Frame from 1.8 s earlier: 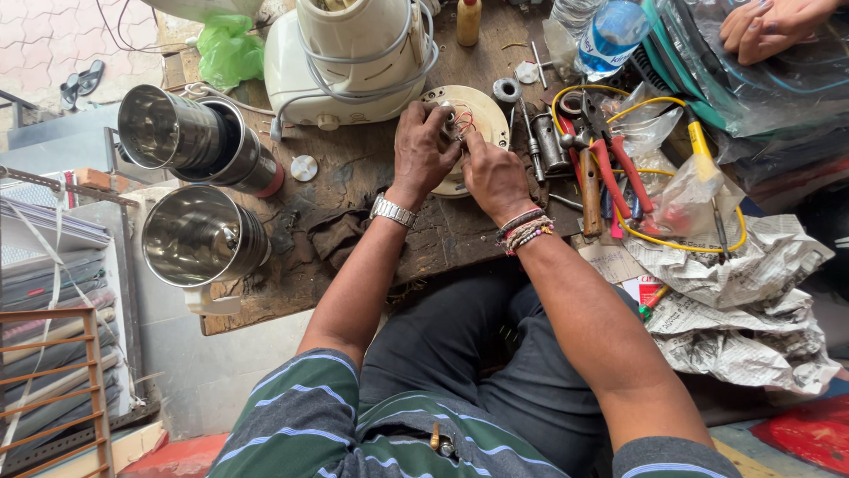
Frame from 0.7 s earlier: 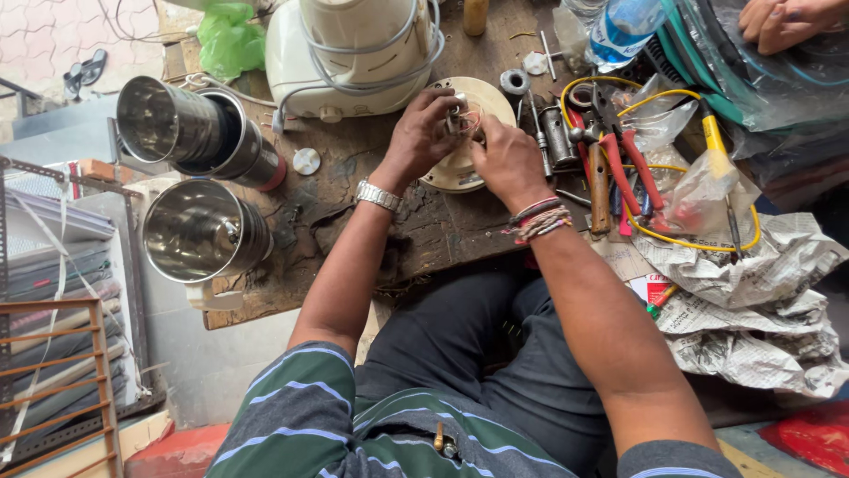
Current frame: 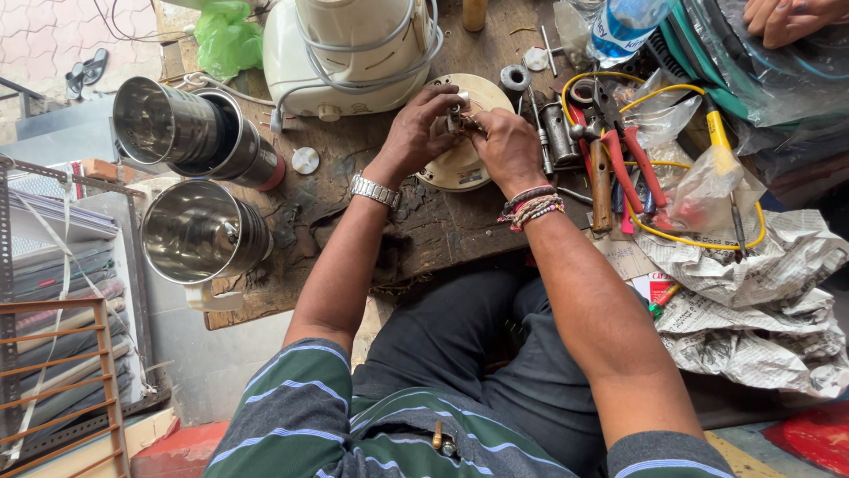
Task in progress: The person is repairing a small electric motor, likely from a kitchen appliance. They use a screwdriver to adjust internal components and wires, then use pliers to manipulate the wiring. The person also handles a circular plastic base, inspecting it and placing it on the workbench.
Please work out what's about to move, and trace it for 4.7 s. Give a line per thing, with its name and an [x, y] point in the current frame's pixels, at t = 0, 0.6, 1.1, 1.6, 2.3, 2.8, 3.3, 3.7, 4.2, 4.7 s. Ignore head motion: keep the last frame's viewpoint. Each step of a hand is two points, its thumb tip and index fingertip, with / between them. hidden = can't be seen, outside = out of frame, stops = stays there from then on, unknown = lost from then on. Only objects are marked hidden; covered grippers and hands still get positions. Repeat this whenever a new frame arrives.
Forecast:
green-handled screwdriver: hidden hidden [491, 122] [479, 144] [476, 142] [477, 128] [477, 132] [483, 138] [472, 142] [471, 138]
left hand: [458, 142]/[461, 101] [456, 141]/[459, 98] [455, 140]/[456, 95] [449, 128]/[432, 89] stops
right hand: [471, 131]/[475, 117] [470, 130]/[471, 129] [478, 136]/[483, 117] [469, 154]/[475, 134] [464, 141]/[477, 129] [478, 127]/[491, 117] [470, 138]/[488, 132] [474, 144]/[479, 131] [467, 136]/[462, 135] [466, 137]/[472, 133]

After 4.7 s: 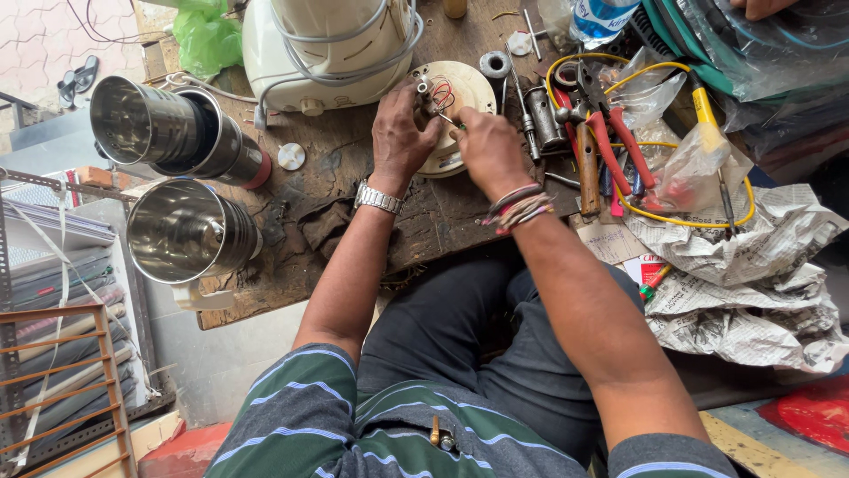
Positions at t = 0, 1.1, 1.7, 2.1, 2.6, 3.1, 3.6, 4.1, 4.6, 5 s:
right hand: [454, 127]/[460, 122] [455, 136]/[457, 120] [459, 130]/[468, 115] [473, 122]/[480, 112] [473, 121]/[480, 112] [467, 125]/[481, 111] [459, 125]/[474, 129] [451, 138]/[462, 130] stops

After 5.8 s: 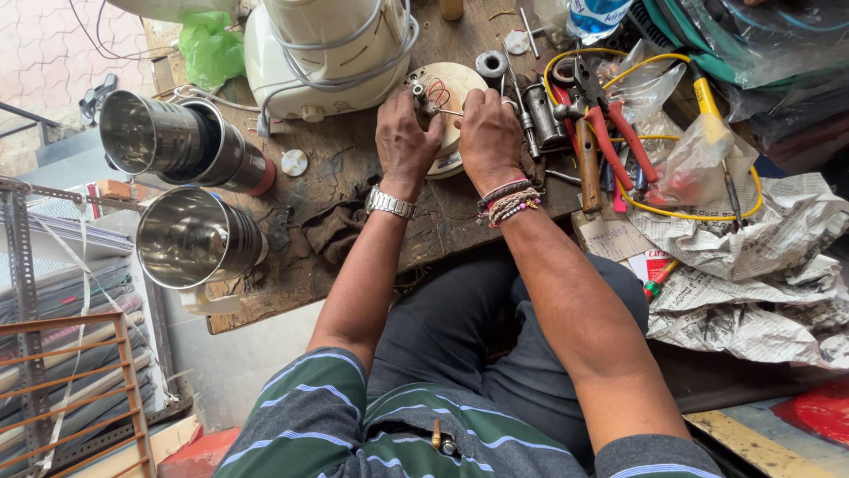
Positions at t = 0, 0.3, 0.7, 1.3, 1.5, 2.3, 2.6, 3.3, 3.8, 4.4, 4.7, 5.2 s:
green-handled screwdriver: [463, 116] [464, 117] [461, 120] [467, 121] [468, 122] [479, 104] [467, 102] [463, 104] [466, 105] [469, 109] [470, 133] [468, 129]
left hand: [438, 117]/[410, 90] [439, 117]/[412, 89] [437, 115]/[415, 90] [440, 117]/[417, 89] [439, 117]/[416, 89] [436, 123]/[422, 83] [438, 123]/[422, 78] [441, 123]/[451, 86] [441, 127]/[450, 80] [432, 115]/[441, 77] stops
right hand: [464, 114]/[476, 106] [459, 120]/[479, 118] [455, 123]/[480, 115] [469, 121]/[481, 118] [474, 120]/[484, 100] [453, 111]/[458, 110] [445, 111]/[446, 114] [443, 115]/[442, 117] [446, 108]/[443, 113] [465, 109]/[468, 103] [465, 144]/[473, 128] [461, 140]/[467, 120]

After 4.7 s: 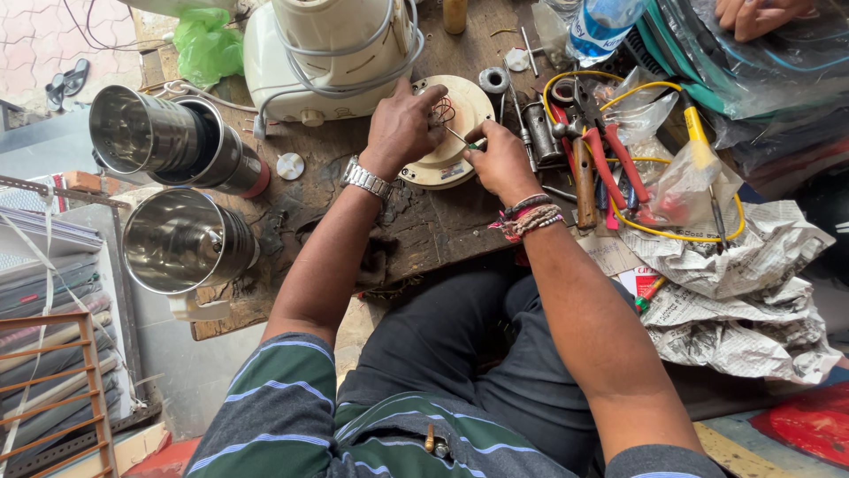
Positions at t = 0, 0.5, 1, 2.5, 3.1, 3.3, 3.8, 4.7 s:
green-handled screwdriver: [471, 145] [470, 141] [472, 138] [472, 140] [465, 136] [468, 138] [468, 139] [486, 157]
left hand: [437, 128]/[443, 92] [436, 129]/[444, 87] [438, 130]/[443, 92] [440, 131]/[440, 94] [437, 130]/[439, 98] [438, 131]/[439, 97] [442, 130]/[442, 96] [435, 130]/[441, 64]
right hand: [465, 154]/[474, 139] [463, 151]/[469, 132] [458, 140]/[479, 129] [457, 137]/[473, 129] [458, 126]/[464, 135] [452, 141]/[464, 127] [455, 142]/[460, 123] [477, 157]/[481, 148]

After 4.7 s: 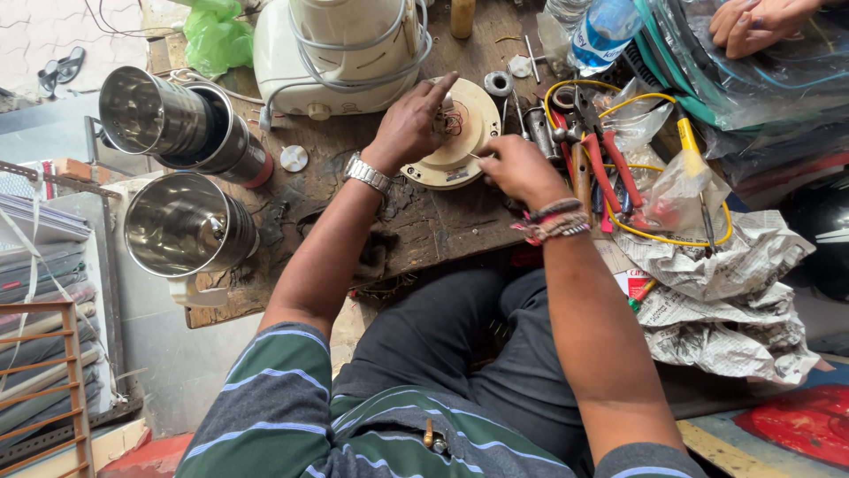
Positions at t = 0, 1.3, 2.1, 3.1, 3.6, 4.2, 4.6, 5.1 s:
round cream fan motor with wires: [446, 133] [448, 131] [444, 135] [431, 171] stops
left hand: [441, 134]/[451, 72] [420, 184]/[416, 183] [447, 175]/[459, 181] [383, 236]/[377, 238] [387, 243]/[376, 249] stops
right hand: [481, 161]/[485, 153] [571, 81]/[576, 69] [554, 124]/[560, 115] [541, 152]/[542, 130] [542, 133]/[549, 109] [546, 118]/[556, 90] [521, 125]/[530, 92] [502, 134]/[509, 99]

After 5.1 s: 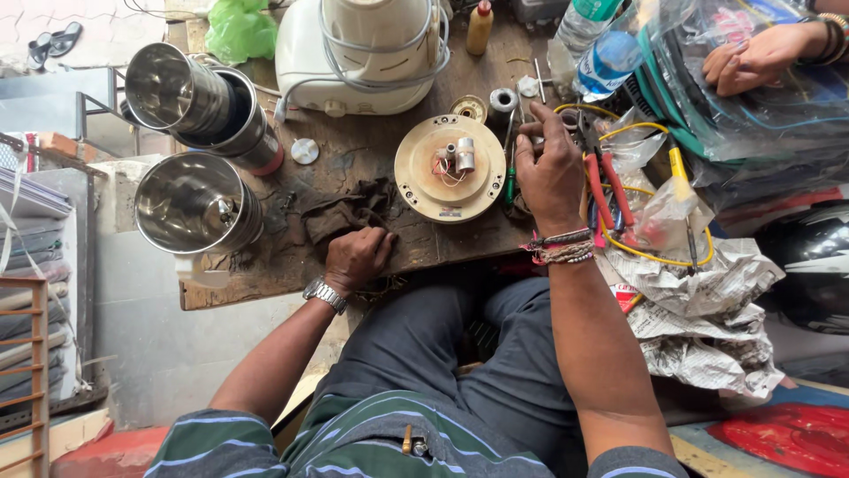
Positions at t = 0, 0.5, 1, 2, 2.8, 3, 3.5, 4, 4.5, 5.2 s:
right hand: [522, 139]/[533, 106] [519, 141]/[533, 106] [516, 141]/[530, 106] [475, 150]/[481, 123] [471, 156]/[471, 134] [469, 158]/[469, 136] [465, 158]/[464, 137] stops

